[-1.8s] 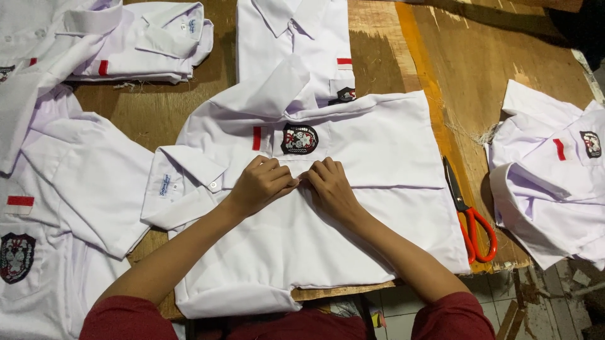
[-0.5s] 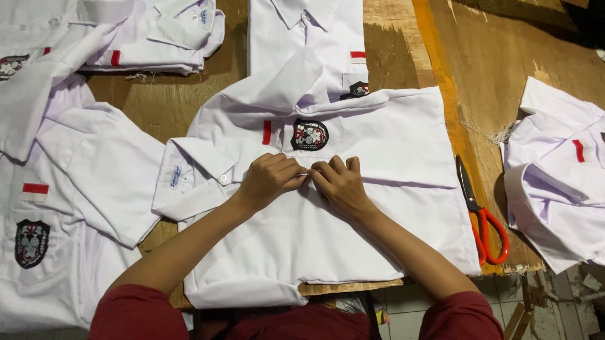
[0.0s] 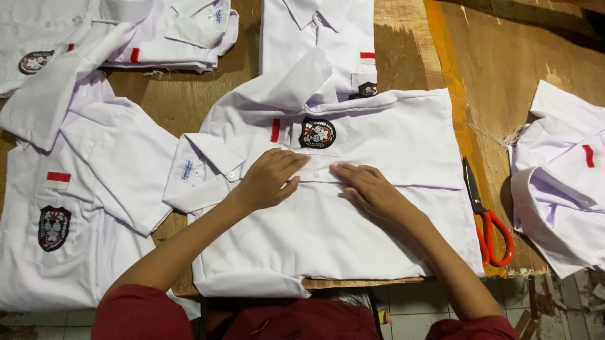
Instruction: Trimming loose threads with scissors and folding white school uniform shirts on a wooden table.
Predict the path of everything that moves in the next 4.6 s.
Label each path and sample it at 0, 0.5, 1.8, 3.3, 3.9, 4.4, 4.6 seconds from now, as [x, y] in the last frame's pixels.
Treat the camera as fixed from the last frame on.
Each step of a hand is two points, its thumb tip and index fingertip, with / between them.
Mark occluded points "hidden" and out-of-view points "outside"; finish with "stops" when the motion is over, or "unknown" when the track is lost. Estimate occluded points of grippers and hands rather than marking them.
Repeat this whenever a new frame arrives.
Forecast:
left hand: [299, 177]/[307, 162] [274, 190]/[278, 157] [347, 174]/[347, 172] [349, 175]/[345, 173] [348, 177]/[343, 176] [350, 176]/[346, 172] [349, 175]/[344, 171]
right hand: [344, 189]/[333, 169] [400, 185]/[396, 160] [357, 180]/[356, 178] [355, 179]/[357, 172] [355, 180]/[354, 172] [357, 176]/[354, 169] [358, 175]/[357, 172]

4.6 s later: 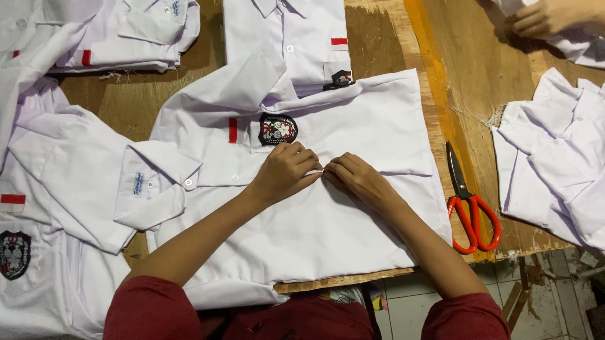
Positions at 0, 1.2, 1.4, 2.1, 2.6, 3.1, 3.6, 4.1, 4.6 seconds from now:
left hand: [320, 172]/[315, 169] [321, 171]/[314, 174] [321, 171]/[314, 176] [323, 172]/[319, 166] [321, 172]/[319, 171] [321, 170]/[323, 167] [320, 176]/[330, 158] [317, 179]/[336, 161] [317, 181]/[333, 163]
right hand: [330, 172]/[329, 169] [332, 172]/[336, 175] [330, 171]/[336, 175] [330, 175]/[330, 174] [327, 175]/[331, 178] [328, 175]/[333, 178] [342, 176]/[333, 160] [411, 173]/[404, 148] [431, 177]/[414, 145]

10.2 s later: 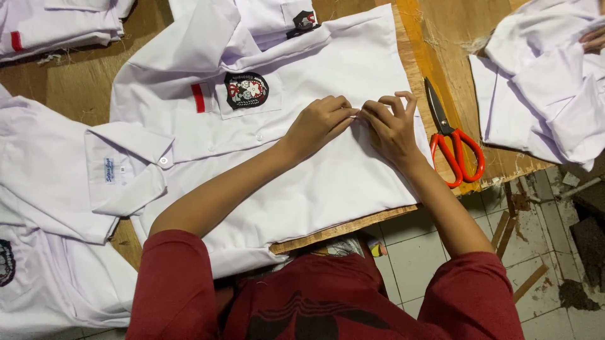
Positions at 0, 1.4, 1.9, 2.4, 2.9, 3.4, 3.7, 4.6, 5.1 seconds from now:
white school uniform shirt with crest: [268, 143] [268, 142] [269, 143] [271, 140] [265, 155] [266, 161] [264, 165] [271, 178] [277, 185]
left hand: [353, 118]/[353, 115] [353, 116]/[352, 113] [355, 117]/[350, 117] [347, 138]/[355, 125] [284, 232]/[300, 208] [196, 228]/[200, 209] [141, 240]/[118, 240] [127, 260]/[126, 268] [97, 247]/[98, 264]
right hand: [362, 111]/[361, 115] [361, 111]/[362, 112] [361, 111]/[361, 111] [366, 117]/[365, 112] [368, 145]/[352, 130] [393, 159]/[383, 151] [424, 195]/[431, 196] [443, 202]/[457, 199] [465, 162]/[463, 141]

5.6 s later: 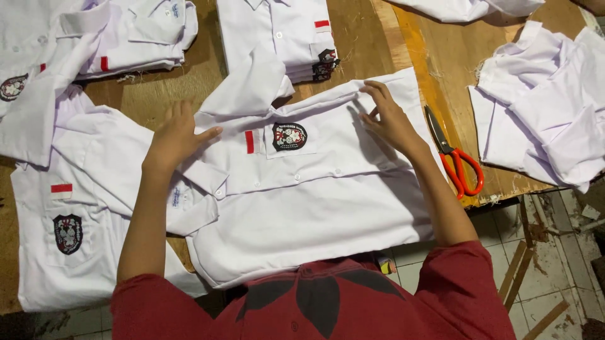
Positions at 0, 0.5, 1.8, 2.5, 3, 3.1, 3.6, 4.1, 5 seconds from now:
white school uniform shirt with crest: [307, 181] [307, 180] [286, 28] [301, 119] [302, 131] [298, 131] [299, 130] [296, 132] [296, 136]
left hand: [221, 125]/[193, 98] [212, 112]/[194, 119] unknown
right hand: [361, 117]/[359, 91] [372, 93]/[370, 85] [493, 37]/[490, 26] [412, 173]/[399, 166] [410, 192]/[403, 184] [399, 196]/[401, 182] [426, 184]/[432, 179] [406, 190]/[396, 180] [285, 241]/[269, 223]

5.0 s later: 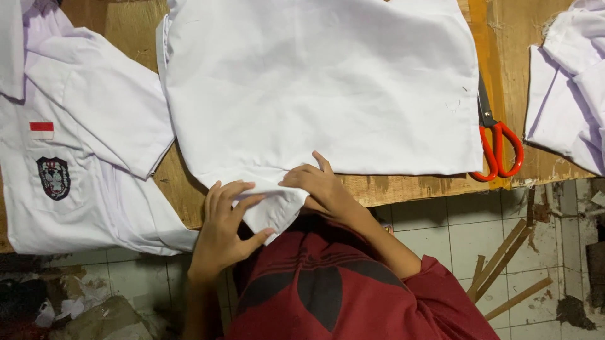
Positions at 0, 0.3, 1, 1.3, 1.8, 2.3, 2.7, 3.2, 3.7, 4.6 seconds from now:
white school uniform shirt with crest: [318, 85] [319, 83] [322, 92] [319, 93] [320, 90] [316, 92] [312, 96] [307, 95] [298, 90] [300, 93]
left hand: [274, 227]/[264, 198] [262, 218]/[260, 214] [243, 250]/[247, 239] [208, 199]/[196, 192] [191, 150]/[174, 148] [178, 151]/[183, 144] [166, 161]/[161, 176] [323, 182]/[331, 157] [325, 178]/[334, 153] [328, 178]/[336, 154]
right hand: [297, 207]/[280, 185] [287, 210]/[280, 191] [307, 213]/[300, 193] [296, 220]/[287, 200] [304, 203]/[300, 203] [307, 219]/[298, 219] [350, 177]/[343, 154] [361, 165]/[368, 132] [431, 125]/[453, 101] [430, 138]/[447, 114]

